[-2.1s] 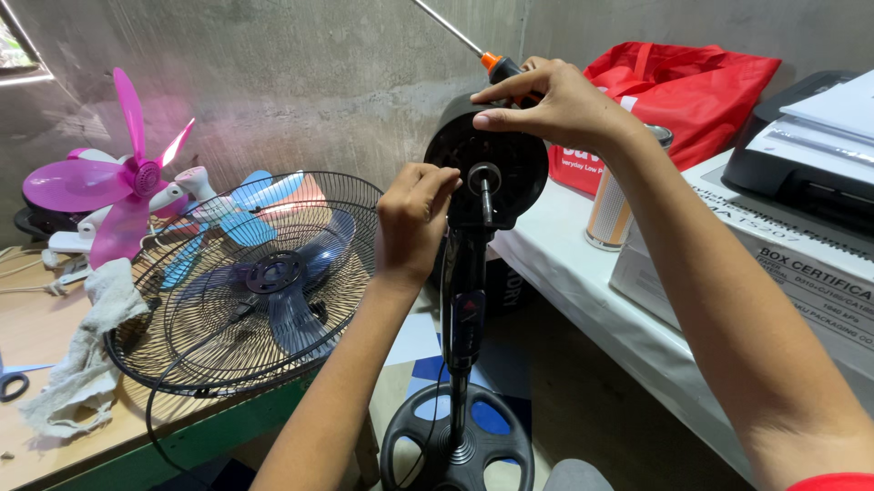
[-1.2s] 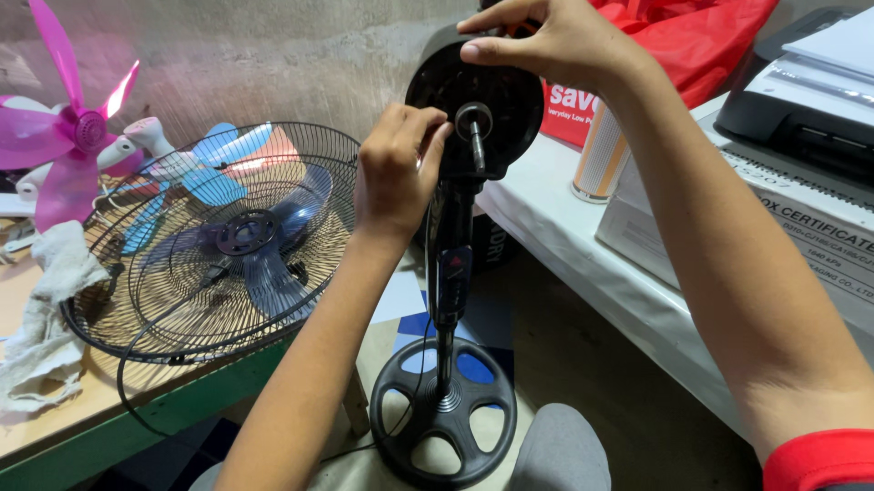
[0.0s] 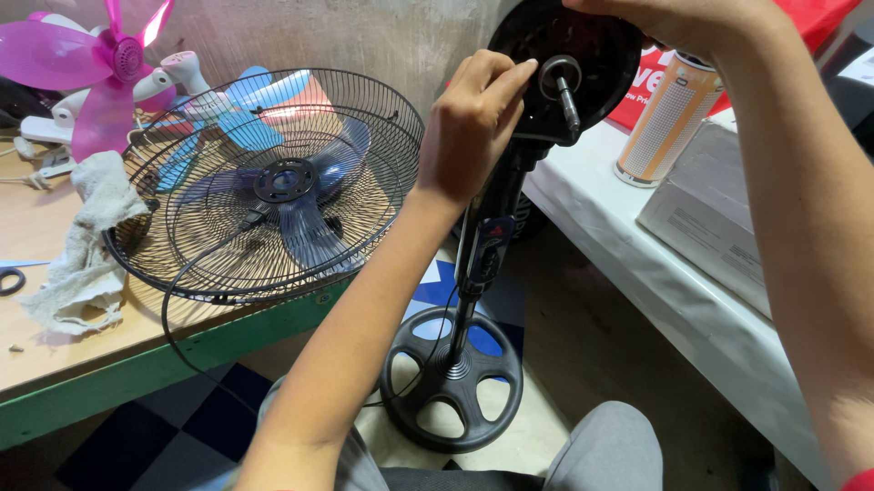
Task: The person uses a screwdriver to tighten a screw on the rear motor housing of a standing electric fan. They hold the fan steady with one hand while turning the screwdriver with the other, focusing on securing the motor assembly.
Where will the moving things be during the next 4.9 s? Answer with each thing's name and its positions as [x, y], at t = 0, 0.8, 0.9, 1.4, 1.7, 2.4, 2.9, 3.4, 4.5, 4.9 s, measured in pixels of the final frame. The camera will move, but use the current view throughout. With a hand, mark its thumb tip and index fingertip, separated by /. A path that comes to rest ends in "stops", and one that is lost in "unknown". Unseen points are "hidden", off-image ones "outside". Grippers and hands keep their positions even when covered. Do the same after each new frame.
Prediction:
small metal screw: hidden hidden hidden hidden hidden hidden [529, 76] [541, 77] [550, 75] [550, 75]
left hand: [521, 90]/[530, 64] [518, 93]/[527, 67] [513, 93]/[532, 56] [514, 97]/[524, 61] [520, 83]/[516, 62] [528, 87]/[538, 53] [522, 91]/[514, 56] [515, 93]/[532, 72] [22, 363]/[30, 356] [11, 295]/[12, 286]
right hand: outside/[601, 22] [564, 2]/[587, 25] [565, 2]/[588, 24] [565, 1]/[591, 17] [563, 3]/[589, 19] outside/[598, 19] outside outside outside [581, 5]/outside

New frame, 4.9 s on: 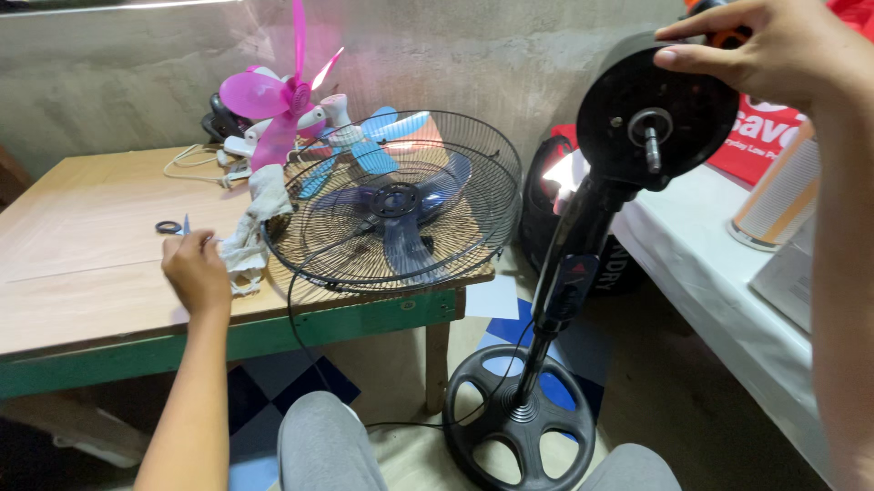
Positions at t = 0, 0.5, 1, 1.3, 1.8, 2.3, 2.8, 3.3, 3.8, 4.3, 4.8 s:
orange and black screwdriver: [717, 16] [710, 19] [714, 38] [708, 40] [705, 40] [707, 42] [707, 38] [708, 40] [714, 48] [702, 22] [701, 20]
left hand: [209, 243]/[211, 237] [525, 146]/[530, 131] [618, 162]/[621, 153] [622, 157]/[623, 145] [621, 159]/[619, 145] [624, 159]/[612, 148] [623, 168]/[618, 146] [620, 154]/[613, 147] stops
right hand: [663, 63]/[672, 39] [653, 60]/[657, 38] [649, 63]/[656, 36] [649, 63]/[659, 40] [644, 60]/[654, 36] [642, 58]/[653, 36] [641, 59]/[651, 33] [642, 58]/[653, 32] [649, 103]/[652, 28] [662, 135]/[663, 38] [663, 134]/[662, 37]

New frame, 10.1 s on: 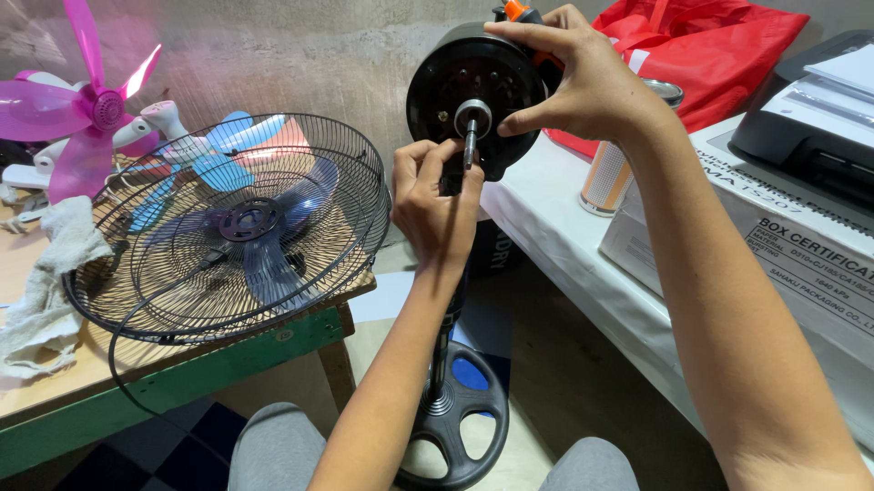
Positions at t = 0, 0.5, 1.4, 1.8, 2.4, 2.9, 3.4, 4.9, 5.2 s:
orange and black screwdriver: [520, 14] [518, 13] [520, 14] [527, 16] [507, 11] [527, 5] [520, 8] [501, 18] [503, 17]
left hand: [478, 161]/[459, 149] [479, 158]/[455, 156] [445, 129]/[440, 113] [441, 138]/[445, 116] [37, 274]/[29, 259] [13, 291]/[2, 269] [63, 333]/[63, 331] [63, 325]/[52, 328] [49, 246]/[44, 238]
right hand: [508, 138]/[489, 32] [509, 137]/[488, 33] [514, 140]/[490, 34] [519, 140]/[495, 32] [516, 129]/[490, 29] [533, 121]/[507, 23] [531, 123]/[503, 26] [506, 136]/[480, 33] [506, 138]/[477, 32]

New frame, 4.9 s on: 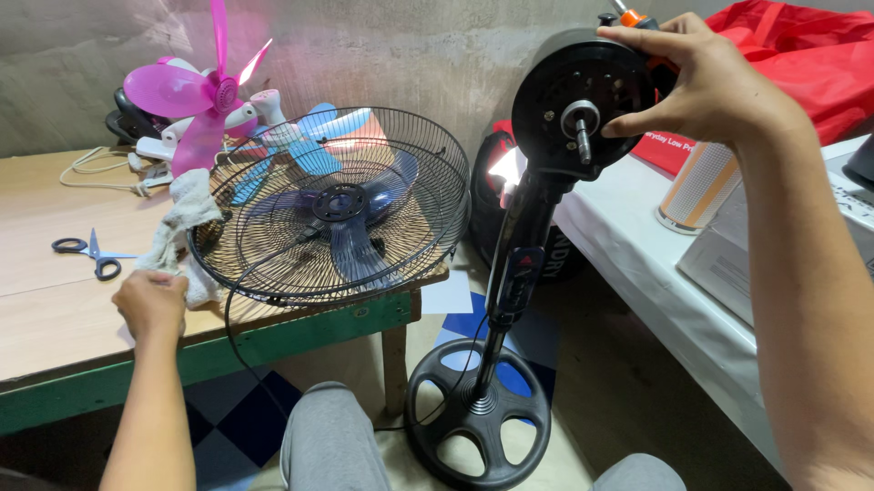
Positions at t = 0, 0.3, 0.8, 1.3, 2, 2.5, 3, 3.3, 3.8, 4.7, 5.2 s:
orange and black screwdriver: [636, 22] [640, 21] [645, 22] [643, 24] [657, 21] [643, 23] [393, 213] [387, 254] [312, 235] stops
small metal screw: hidden hidden hidden hidden hidden hidden hidden hidden [544, 252] [639, 161] [631, 134]
left hand: [179, 278]/[170, 280] [188, 207]/[185, 200] [531, 183]/[536, 169] [616, 153]/[609, 138] [608, 154]/[598, 141] [365, 197]/[362, 193] [308, 244]/[306, 240] [393, 270]/[393, 262] [536, 261]/[546, 252] [586, 183]/[638, 61] [582, 178]/[625, 60]
right hand: [614, 138]/[603, 36] [614, 140]/[601, 35] [611, 139]/[601, 33] [616, 93]/[607, 37] [626, 76]/[624, 34] [612, 83]/[620, 35] [412, 246]/[389, 229] [410, 288]/[392, 256] [552, 260]/[556, 245] [632, 171]/[643, 161] [630, 147]/[644, 132]

